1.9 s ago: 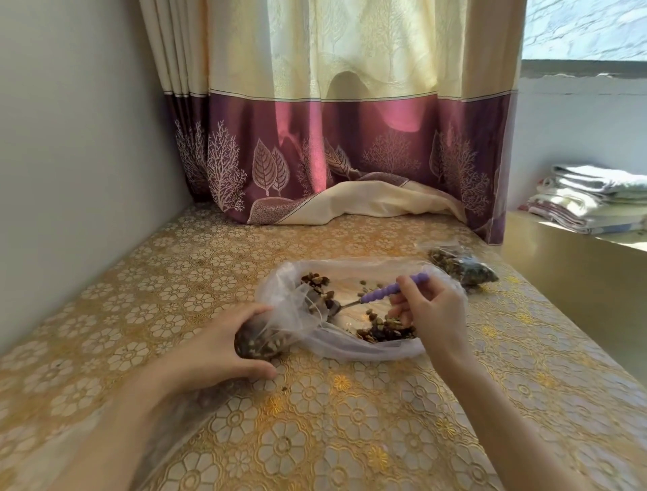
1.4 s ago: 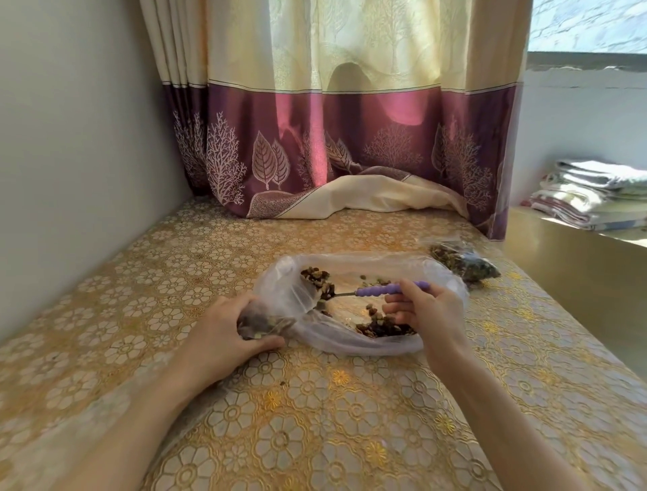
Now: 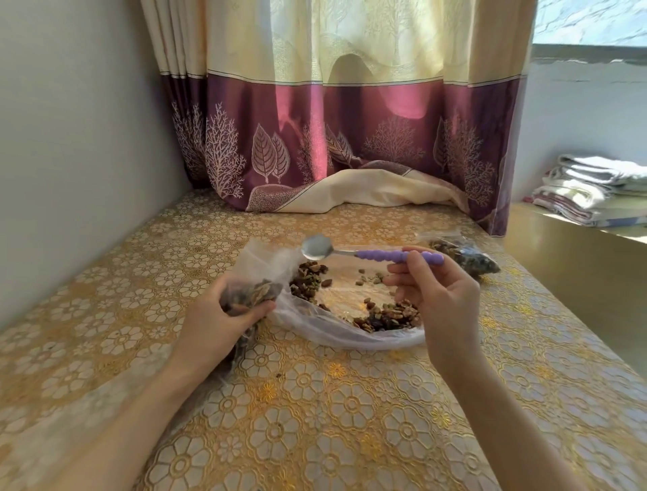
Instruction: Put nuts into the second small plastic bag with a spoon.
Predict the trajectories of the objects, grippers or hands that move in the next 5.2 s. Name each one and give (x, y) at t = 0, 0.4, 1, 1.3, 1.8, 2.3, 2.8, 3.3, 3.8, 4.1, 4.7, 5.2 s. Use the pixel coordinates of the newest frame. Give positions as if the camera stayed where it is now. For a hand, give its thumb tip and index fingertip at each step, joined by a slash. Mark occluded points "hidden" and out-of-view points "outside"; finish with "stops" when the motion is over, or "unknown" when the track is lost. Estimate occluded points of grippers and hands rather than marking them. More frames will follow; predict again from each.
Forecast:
metal spoon with purple handle: (370, 255) (368, 277) (349, 291) (359, 285) (356, 258) (365, 256) (423, 250) (450, 259) (424, 276) (417, 278) (368, 236) (293, 226)
left hand: (276, 310)/(261, 288) (275, 304)/(257, 282) (281, 313)/(263, 293) (281, 316)/(263, 300) (283, 317)/(264, 304) (283, 316)/(266, 298) (281, 318)/(267, 297) (280, 320)/(267, 302) (280, 319)/(266, 303) (281, 319)/(267, 302) (283, 319)/(268, 299) (283, 316)/(268, 293)
right hand: (410, 254)/(396, 257) (390, 270)/(378, 279) (375, 282)/(357, 292) (390, 281)/(371, 290) (396, 254)/(382, 258) (408, 254)/(397, 251) (460, 230)/(446, 243) (486, 233)/(471, 231) (447, 248)/(439, 257) (439, 251)/(433, 263) (405, 204)/(393, 216) (310, 170)/(306, 186)

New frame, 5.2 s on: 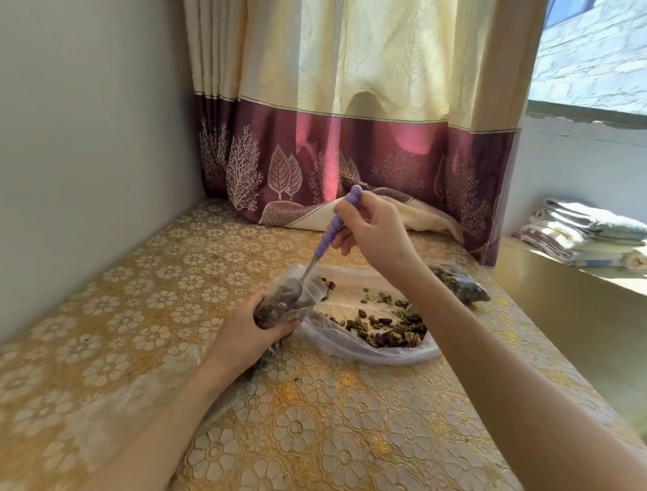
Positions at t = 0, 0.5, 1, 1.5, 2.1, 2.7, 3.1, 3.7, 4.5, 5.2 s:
metal spoon with purple handle: (321, 248) (393, 254) (456, 285) (447, 299) (439, 314) (410, 271) (339, 254) (337, 223) (446, 303) (424, 317)
small clear zip bag of nuts: (277, 311) (279, 312) (281, 312) (281, 312) (281, 314) (283, 313) (282, 308) (285, 304) (280, 307) (299, 314)
left hand: (304, 326)/(288, 304) (304, 329)/(289, 303) (304, 329)/(291, 305) (304, 329)/(292, 305) (303, 330)/(292, 303) (304, 331)/(290, 303) (305, 325)/(288, 295) (309, 315)/(288, 286) (298, 309)/(288, 292) (322, 334)/(302, 287)
right hand: (341, 203)/(336, 216) (427, 225)/(420, 231) (481, 251)/(469, 250) (470, 265)/(460, 268) (465, 296)/(460, 303) (448, 252)/(439, 254) (366, 214)/(360, 226) (370, 178)/(361, 190) (483, 286)/(470, 288) (462, 299)/(447, 305)

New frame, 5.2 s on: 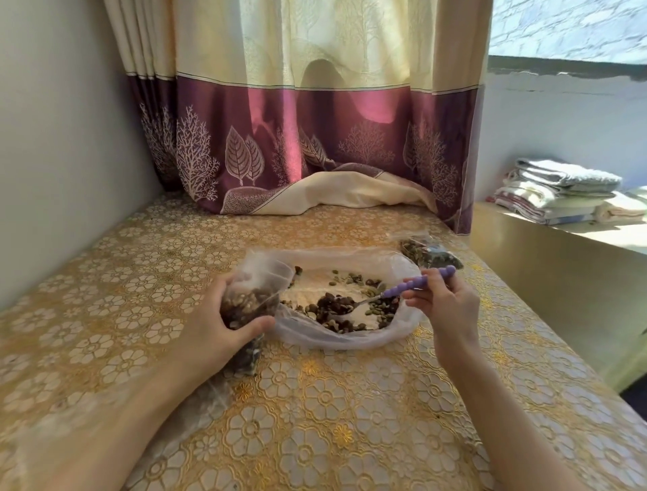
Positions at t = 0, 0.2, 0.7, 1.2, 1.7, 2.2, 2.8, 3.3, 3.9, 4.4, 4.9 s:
metal spoon with purple handle: (391, 293) (396, 279) (340, 272) (397, 261) (415, 291) (380, 303) (390, 268) (333, 275) (384, 265) (382, 290) (363, 299)
small clear zip bag of nuts: (251, 305) (260, 315) (261, 316) (259, 313) (259, 313) (260, 313) (264, 313) (261, 311) (238, 302) (226, 298) (238, 300)
left hand: (276, 324)/(254, 275) (288, 337)/(270, 278) (292, 333)/(271, 277) (288, 327)/(268, 289) (286, 328)/(267, 292) (285, 329)/(268, 294) (288, 331)/(273, 294) (291, 328)/(271, 287) (267, 300)/(227, 267) (255, 294)/(218, 255) (264, 309)/(234, 251)
right hand: (429, 269)/(413, 277) (438, 260)/(421, 267) (384, 258)/(372, 259) (441, 246)/(427, 251) (452, 256)/(439, 263) (411, 276)/(400, 289) (437, 248)/(417, 259) (377, 258)/(363, 268) (420, 254)/(408, 263) (415, 268)/(401, 280) (395, 280)/(381, 292)

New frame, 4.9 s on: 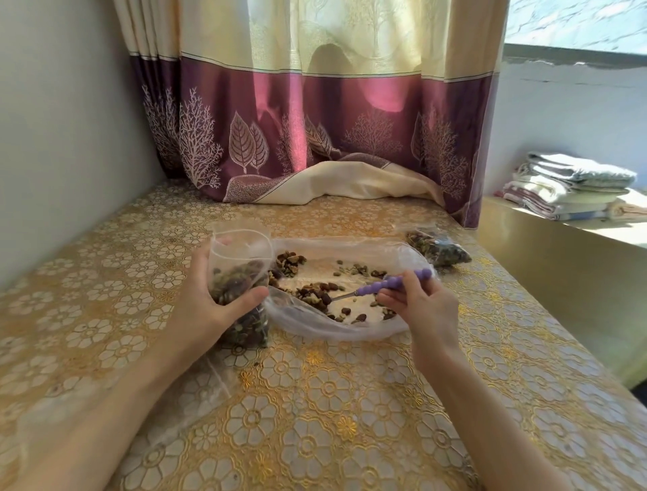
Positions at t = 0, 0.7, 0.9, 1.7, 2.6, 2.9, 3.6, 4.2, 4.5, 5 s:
metal spoon with purple handle: (369, 290) (384, 274) (391, 262) (335, 222) (431, 303) (437, 298) (429, 297) (405, 259) (358, 236) (386, 237)
small clear zip bag of nuts: (241, 286) (259, 295) (264, 299) stops
left hand: (268, 296)/(238, 235) (278, 330)/(264, 256) (286, 337)/(275, 298) (289, 319)/(271, 276) (283, 312)/(271, 271) (282, 313)/(272, 273) (283, 314)/(272, 273) (294, 320)/(276, 273) (285, 319)/(276, 274) (288, 306)/(273, 269)
right hand: (403, 270)/(389, 283) (426, 258)/(408, 266) (436, 246)/(419, 254) (388, 203)/(372, 208) (475, 280)/(455, 295) (474, 276)/(460, 294) (456, 295)/(447, 297) (444, 256)/(431, 261) (404, 231)/(390, 238) (432, 230)/(415, 239)

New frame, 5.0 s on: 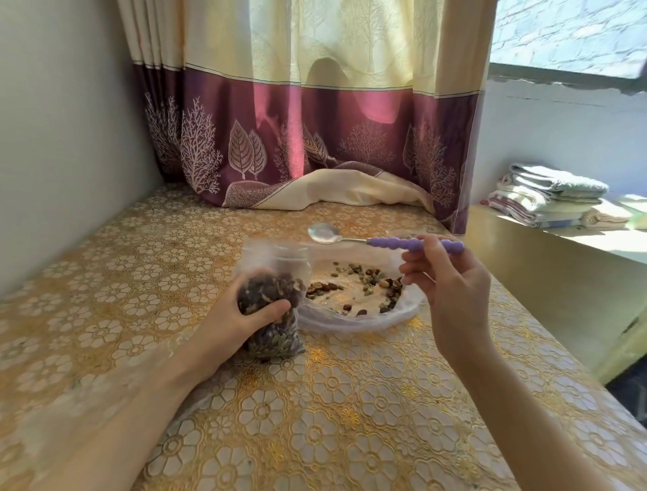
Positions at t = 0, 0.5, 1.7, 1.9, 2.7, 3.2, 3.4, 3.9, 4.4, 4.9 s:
metal spoon with purple handle: (384, 243) (425, 297) (416, 291) (413, 290) (341, 253) (371, 237) (403, 256) (418, 284) (406, 269) (398, 266)
left hand: (294, 307)/(280, 272) (288, 308)/(281, 277) (291, 308)/(278, 282) (289, 311)/(277, 279) (290, 308)/(280, 275) (297, 302)/(277, 271) (285, 298)/(269, 265) (289, 295)/(288, 274) (288, 290)/(291, 269) (296, 289)/(290, 272)
right hand: (426, 237)/(411, 245) (456, 266)/(452, 288) (437, 289)/(429, 290) (434, 288)/(423, 289) (378, 255)/(367, 245) (412, 241)/(402, 236) (436, 250)/(423, 257) (444, 264)/(436, 283) (433, 251)/(421, 267) (424, 255)/(411, 266)

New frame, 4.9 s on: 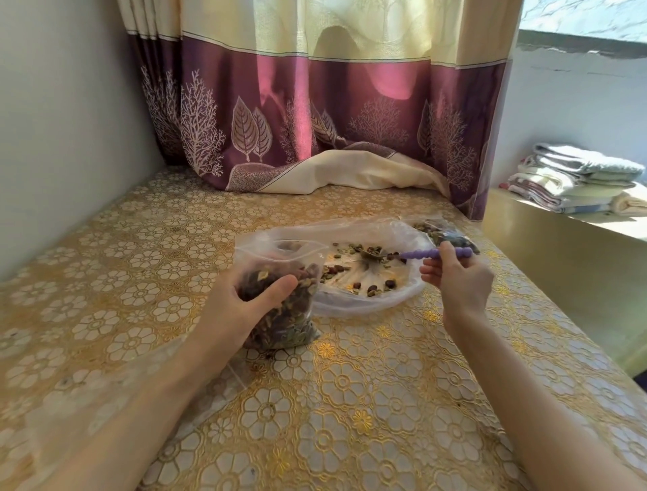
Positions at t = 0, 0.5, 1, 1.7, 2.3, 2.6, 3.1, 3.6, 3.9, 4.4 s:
metal spoon with purple handle: (414, 255) (410, 253) (407, 256) (365, 226) (399, 245) (400, 258) (364, 273) (383, 244) (371, 204) (359, 210)
left hand: (304, 281)/(297, 262) (287, 277)/(294, 264) (287, 281)/(293, 263) (292, 280)/(289, 262) (295, 289)/(286, 261) (297, 290)/(289, 261) (297, 292)/(287, 263) (298, 288)/(284, 258) (295, 285)/(285, 259) (298, 292)/(285, 263)
right hand: (444, 242)/(429, 255) (432, 240)/(415, 250) (424, 257)/(418, 254) (408, 226)/(397, 221) (425, 243)/(417, 236) (418, 255)/(411, 253) (388, 268)/(378, 265) (411, 238)/(402, 237) (413, 197)/(399, 195) (403, 211)/(390, 202)

